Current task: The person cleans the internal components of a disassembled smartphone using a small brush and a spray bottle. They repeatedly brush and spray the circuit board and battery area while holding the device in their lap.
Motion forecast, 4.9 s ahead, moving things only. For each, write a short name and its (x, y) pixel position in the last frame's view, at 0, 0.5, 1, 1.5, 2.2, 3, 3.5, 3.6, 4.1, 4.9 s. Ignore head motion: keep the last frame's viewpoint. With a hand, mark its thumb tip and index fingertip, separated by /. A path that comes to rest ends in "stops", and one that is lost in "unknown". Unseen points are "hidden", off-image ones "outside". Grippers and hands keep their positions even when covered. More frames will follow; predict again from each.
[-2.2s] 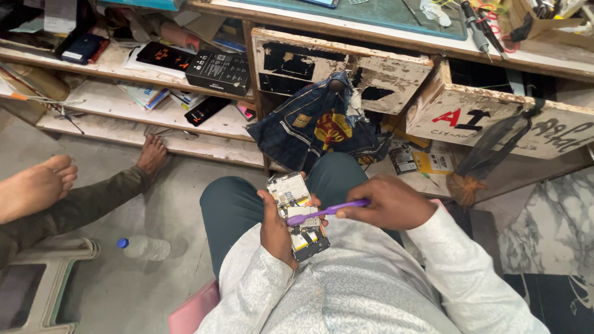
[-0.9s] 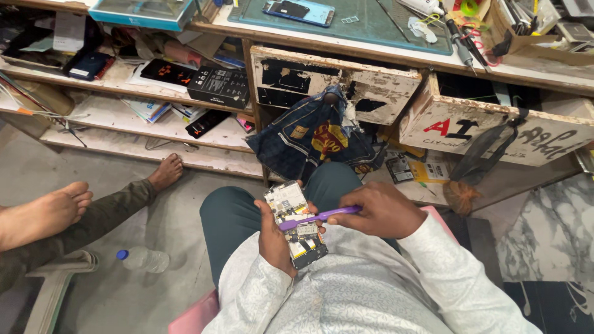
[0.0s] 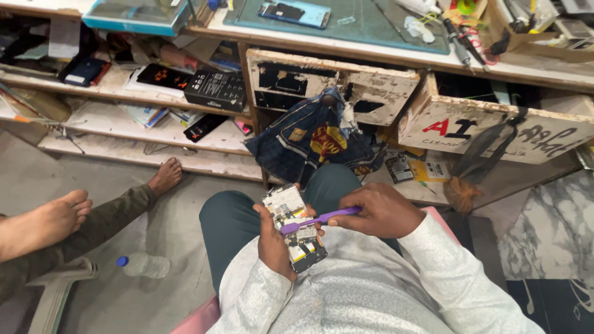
purple toothbrush: (323, 218) (345, 211) (347, 214) (335, 220) (336, 220) (339, 220) (347, 217) (338, 221) (337, 225) (334, 223)
right hand: (335, 225)/(350, 218) (356, 220)/(372, 213) (353, 223)/(367, 218) (349, 226)/(367, 222) (350, 226)/(369, 221) (350, 226)/(366, 222) (353, 226)/(366, 222) (351, 228)/(366, 221) (348, 231)/(365, 229) (343, 230)/(364, 230)

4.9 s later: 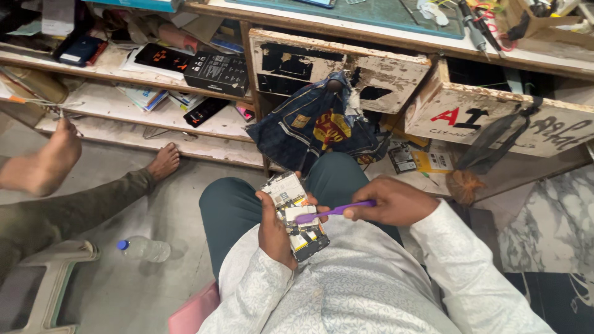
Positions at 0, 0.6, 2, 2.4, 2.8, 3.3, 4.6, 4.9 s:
disassembled smartphone: (295, 215) (297, 215) (296, 213) (299, 217) (299, 219) (293, 221) (296, 174) (297, 170)
purple toothbrush: (336, 211) (329, 216) (362, 171) (438, 46) (441, 9) (442, 15) stops
clear spray bottle with yellow label: hidden hidden hidden hidden hidden hidden outside (443, 120)
left hand: (255, 191)/(298, 174) (256, 191)/(298, 174) (257, 191)/(297, 172) (271, 188)/(305, 178) (264, 192)/(304, 179) (251, 198)/(295, 183) (254, 156)/(296, 135) (249, 155)/(293, 128)
right hand: (347, 218)/(368, 218) (344, 221)/(370, 220) (371, 178)/(377, 174) (447, 74)/(447, 61) (445, 22)/(448, 10) outside outside (477, 122)/(501, 37)

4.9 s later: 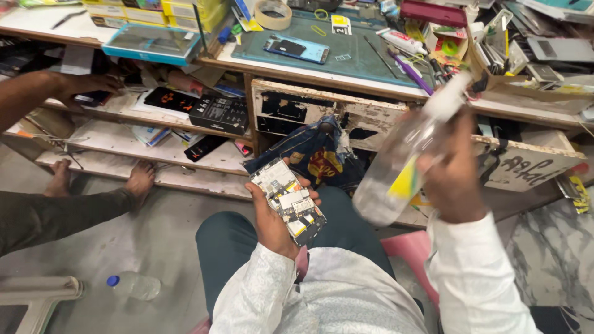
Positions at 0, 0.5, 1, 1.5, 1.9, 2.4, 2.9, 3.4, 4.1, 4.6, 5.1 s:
disassembled smartphone: (289, 201) (267, 213) (265, 215) (246, 207) (247, 210) (248, 210) (247, 210) (247, 210) (251, 209) stops
clear spray bottle with yellow label: (407, 158) (356, 246) (340, 248) (304, 263) (302, 262) (301, 261) (300, 263) (299, 259) (303, 258) (305, 261) (302, 256)
left hand: (246, 188)/(285, 164) (227, 200)/(261, 176) (224, 200)/(259, 176) (203, 208)/(230, 170) (208, 214)/(231, 172) (214, 215)/(236, 173) (214, 215)/(234, 174) (215, 215)/(235, 173) (217, 215)/(238, 176) stops
right hand: (430, 160)/(445, 94) (378, 224)/(356, 149) (349, 227)/(341, 163) (289, 251)/(289, 210) (286, 248)/(284, 215) (286, 246)/(281, 213) stops

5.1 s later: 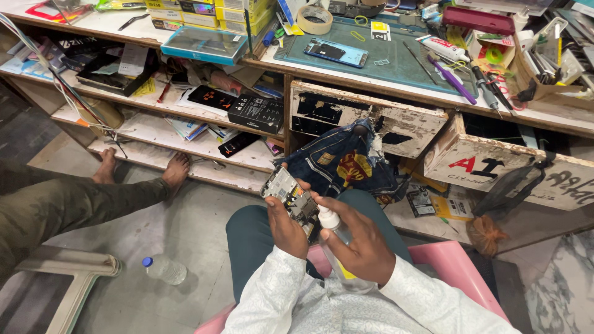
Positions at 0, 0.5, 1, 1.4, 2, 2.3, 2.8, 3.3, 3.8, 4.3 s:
clear spray bottle with yellow label: (340, 250) (343, 253) (351, 250) (350, 251) (349, 251) (346, 244) (342, 252) (332, 260) (335, 261) (337, 256)
left hand: (264, 201)/(284, 169) (263, 200)/(281, 168) (265, 200)/(286, 169) (267, 200)/(287, 169) (267, 200)/(285, 168) (263, 200)/(280, 169) (261, 204)/(277, 165) (286, 226)/(281, 168) (292, 225)/(283, 169) (296, 223)/(288, 169)
right hand: (324, 235)/(320, 205) (327, 235)/(324, 206) (333, 227)/(330, 197) (331, 231)/(328, 203) (333, 234)/(330, 206) (346, 228)/(344, 190) (339, 236)/(339, 203) (326, 240)/(323, 216) (329, 237)/(322, 215) (328, 232)/(323, 210)

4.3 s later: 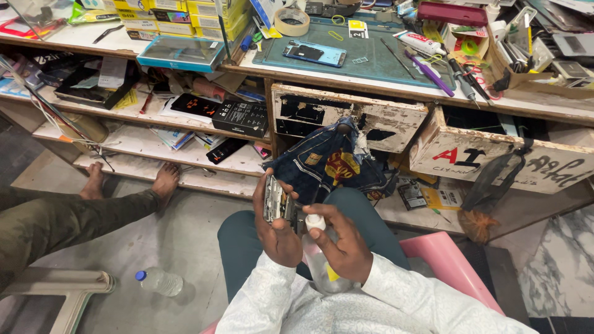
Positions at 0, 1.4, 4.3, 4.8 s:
disassembled smartphone: (280, 204) (280, 205) (295, 228) (299, 235)
purple toothbrush: (432, 74) (432, 74) (432, 74) (435, 58)
left hand: (276, 226)/(268, 172) (274, 224)/(267, 172) (271, 222)/(285, 198) (269, 220)/(294, 200)
right hand: (312, 232)/(307, 211) (312, 233)/(310, 210) (501, 20)/(516, 10) (447, 66)/(446, 52)

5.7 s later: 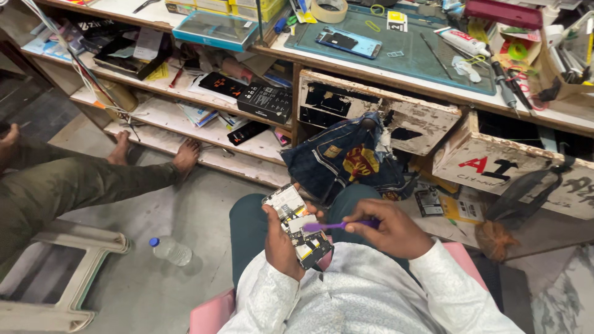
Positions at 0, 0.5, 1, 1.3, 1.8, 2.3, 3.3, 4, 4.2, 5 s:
purple toothbrush: (342, 225) (340, 222) (326, 233) (333, 228) (339, 222) (327, 228) (325, 231) (328, 231) (338, 225) (332, 228)

